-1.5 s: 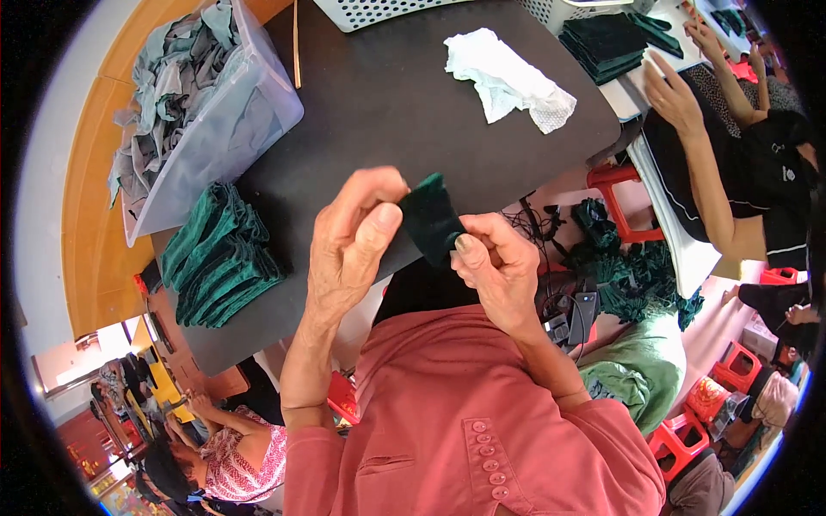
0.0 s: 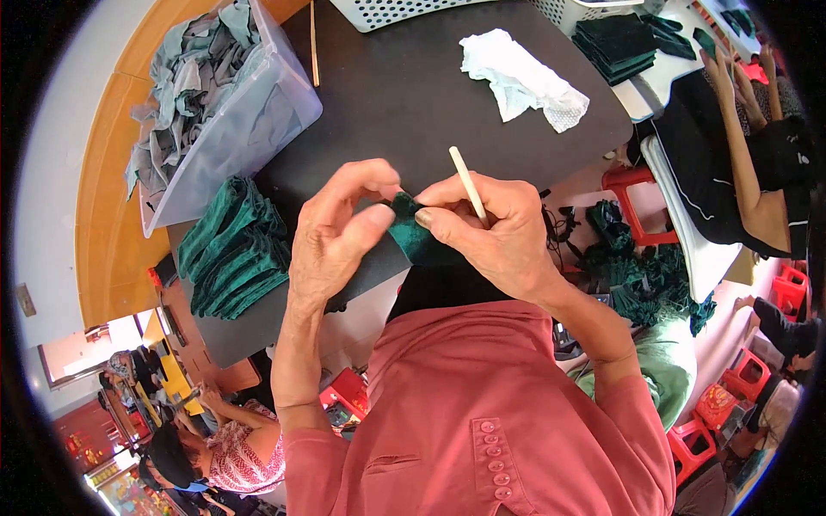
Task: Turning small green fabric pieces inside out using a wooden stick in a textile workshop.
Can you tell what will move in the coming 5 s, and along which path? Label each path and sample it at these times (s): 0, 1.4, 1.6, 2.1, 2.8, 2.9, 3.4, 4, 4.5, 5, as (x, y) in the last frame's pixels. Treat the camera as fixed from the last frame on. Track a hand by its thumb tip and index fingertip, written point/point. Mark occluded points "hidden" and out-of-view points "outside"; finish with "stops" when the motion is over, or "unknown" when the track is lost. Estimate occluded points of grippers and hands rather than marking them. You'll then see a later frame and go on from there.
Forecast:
dark green velvet fabric strip: (413, 232) (447, 225) (451, 218) (467, 221) (438, 216) (427, 210) (409, 192) stops
pale wooden stick: (469, 184) (510, 228) (518, 219) (533, 203) (546, 191) (532, 197) (515, 245) (505, 255) (513, 261) (513, 275)
left hand: (381, 201)/(390, 181) (417, 200)/(418, 191) (424, 214)/(426, 176) (438, 226)/(454, 147) (412, 196)/(422, 191) (390, 183)/(410, 177) (340, 138)/(364, 137) (337, 139)/(360, 136) (338, 139)/(356, 136) (346, 137)/(366, 133)
right hand: (428, 217)/(428, 207) (470, 242)/(478, 237) (473, 239)/(478, 235) (478, 221)/(479, 187) (530, 146)/(502, 150) (510, 161)/(477, 154) (491, 216)/(450, 228) (462, 260)/(464, 213) (479, 248)/(468, 218) (492, 249)/(467, 221)

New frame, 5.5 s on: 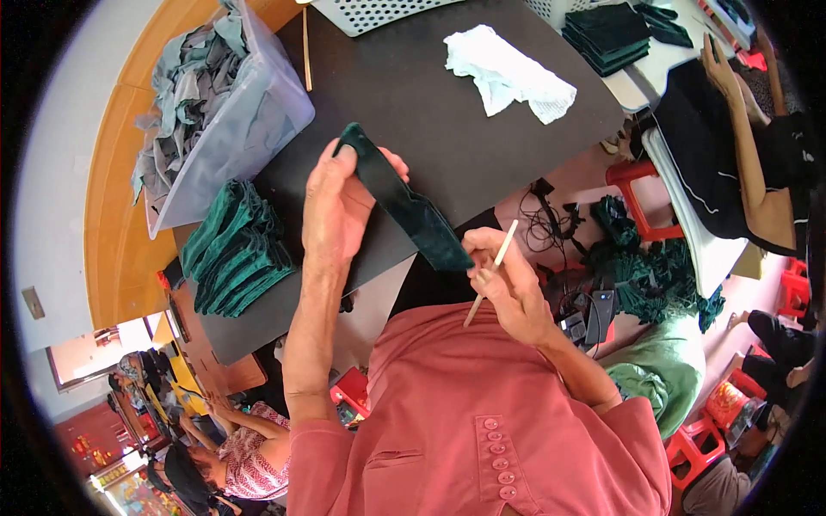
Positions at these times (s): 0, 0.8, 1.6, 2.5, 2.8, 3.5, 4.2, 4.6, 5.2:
dark green velvet fabric strip: (405, 203) (412, 214) (407, 216) (431, 210) (435, 210) (436, 230) (429, 225) (435, 218) (443, 210)
pale wooden stick: (492, 272) (453, 202) (455, 232) (467, 232) hidden hidden hidden hidden hidden
left hand: (345, 149)/(367, 145) (377, 158)/(404, 156) (360, 151)/(391, 157) (409, 190)/(421, 180) (431, 201)/(442, 194) (416, 193)/(429, 194) (403, 205)/(420, 192) (407, 194)/(409, 182) (419, 206)/(418, 203)
right hand: (485, 265)/(473, 234) (459, 215)/(454, 199) (463, 241)/(455, 224) (467, 237)/(462, 200) (461, 230)/(461, 183) (461, 244)/(449, 206) (454, 235)/(440, 203) (454, 231)/(443, 195) (462, 222)/(458, 192)

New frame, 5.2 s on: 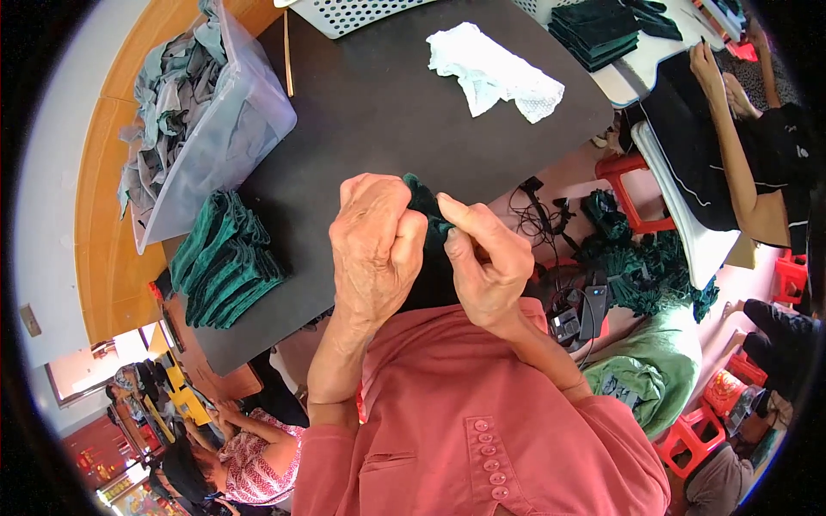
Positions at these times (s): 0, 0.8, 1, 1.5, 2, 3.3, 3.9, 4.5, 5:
dark green velvet fabric strip: (429, 217) (438, 235) (443, 230) (433, 204) (436, 207) (396, 252) (388, 277) (393, 289) (394, 262)
pale wooden stick: hidden (458, 310) (464, 305) hidden hidden hidden (436, 340) (441, 346) hidden
left hand: (404, 213)/(403, 211) (413, 220)/(414, 218) (411, 223)/(415, 213) (421, 211)/(409, 201) (419, 212)/(415, 213) (388, 210)/(386, 207) (385, 265)/(377, 242) (379, 269)/(360, 277) (386, 250)/(379, 262)
right hand: (449, 229)/(444, 199) (464, 235)/(434, 209) (471, 227)/(440, 198) (450, 229)/(446, 199) (452, 229)/(451, 197) (419, 251)/(407, 228) (419, 272)/(399, 256) (417, 281)/(398, 264) (415, 267)/(406, 247)

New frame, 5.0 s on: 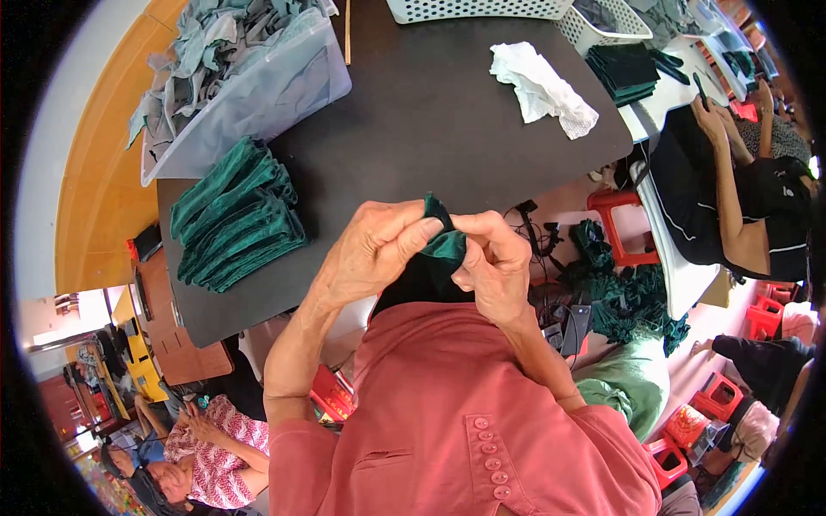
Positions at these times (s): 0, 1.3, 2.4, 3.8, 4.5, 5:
dark green velvet fabric strip: (441, 239) (425, 192) (434, 209) (339, 159) (202, 186) (208, 216)
pale wooden stick: hidden (531, 215) (462, 163) (442, 170) (307, 140) (361, 183)
left hand: (442, 223)/(423, 237) (383, 160)/(384, 175) (364, 97)/(377, 114) (282, 131)/(284, 123) (151, 209)/(156, 197) (176, 280)/(169, 258)
right hand: (461, 246)/(451, 227) (503, 208)/(492, 193) (418, 178)/(422, 177) (393, 191)/(399, 193) (273, 158)/(264, 140) (298, 184)/(263, 179)

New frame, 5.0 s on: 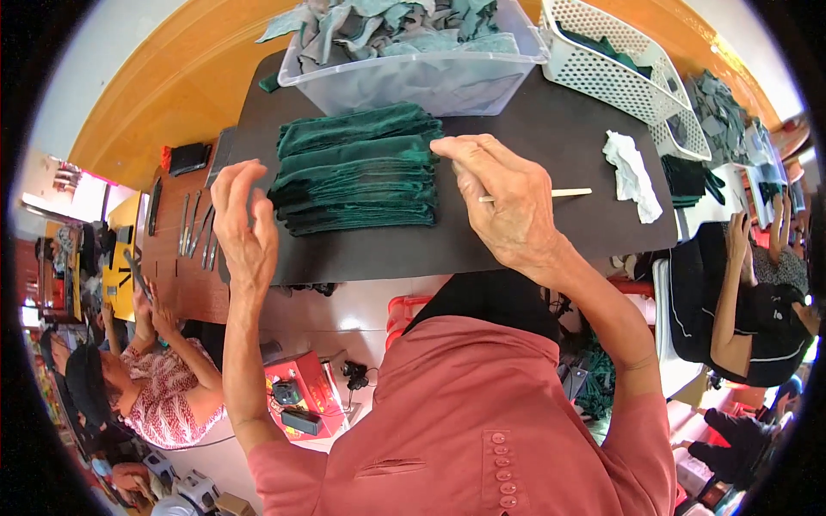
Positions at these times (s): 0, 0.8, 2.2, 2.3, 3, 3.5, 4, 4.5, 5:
pale wooden stick: (536, 195) (530, 178) stops
grey-blue inside-out fabric strip: hidden hidden hidden hidden hidden outside (608, 163) (598, 256) (602, 277)
left hand: (254, 198)/(261, 171) (363, 175)/(357, 169) (611, 177)/(615, 171) (609, 176)/(612, 171) outside outside (620, 120)/(611, 107) (587, 272)/(590, 263) (593, 281)/(588, 278)
right hand: (470, 169)/(446, 147) (520, 105)/(531, 83) (660, 172)/(659, 166) (657, 171)/(656, 164) (636, 170)/(642, 157) (604, 157)/(616, 132) (603, 196)/(616, 164) (605, 269)/(592, 269) (601, 286)/(599, 283)

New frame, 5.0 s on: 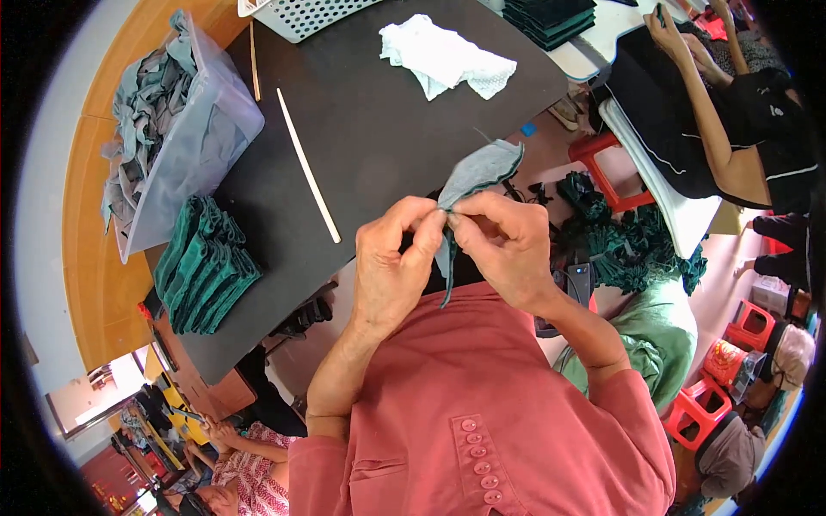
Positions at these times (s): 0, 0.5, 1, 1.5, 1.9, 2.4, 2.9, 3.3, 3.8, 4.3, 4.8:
grey-blue inside-out fabric strip: (454, 206) (444, 200) (443, 177) (434, 201) (473, 225) (470, 219) (468, 237) (461, 247) (456, 235) (458, 242) (461, 246)
left hand: (442, 221)/(437, 219) (431, 212)/(429, 216) (439, 221)/(436, 203) (474, 268)/(469, 262) (451, 235)/(459, 222) (460, 219)/(473, 236) (438, 234)/(448, 254) (447, 238)/(449, 258) (447, 228)/(454, 236) (450, 243)/(445, 250) (450, 228)/(443, 247)
right hand: (459, 218)/(455, 216) (442, 202)/(450, 201) (453, 192)/(451, 190) (449, 212)/(450, 201) (456, 200)/(462, 161) (459, 189)/(499, 123) (448, 226)/(445, 190) (442, 223)/(446, 194) (440, 211)/(458, 194) (439, 216)/(452, 195) (447, 218)/(453, 192)

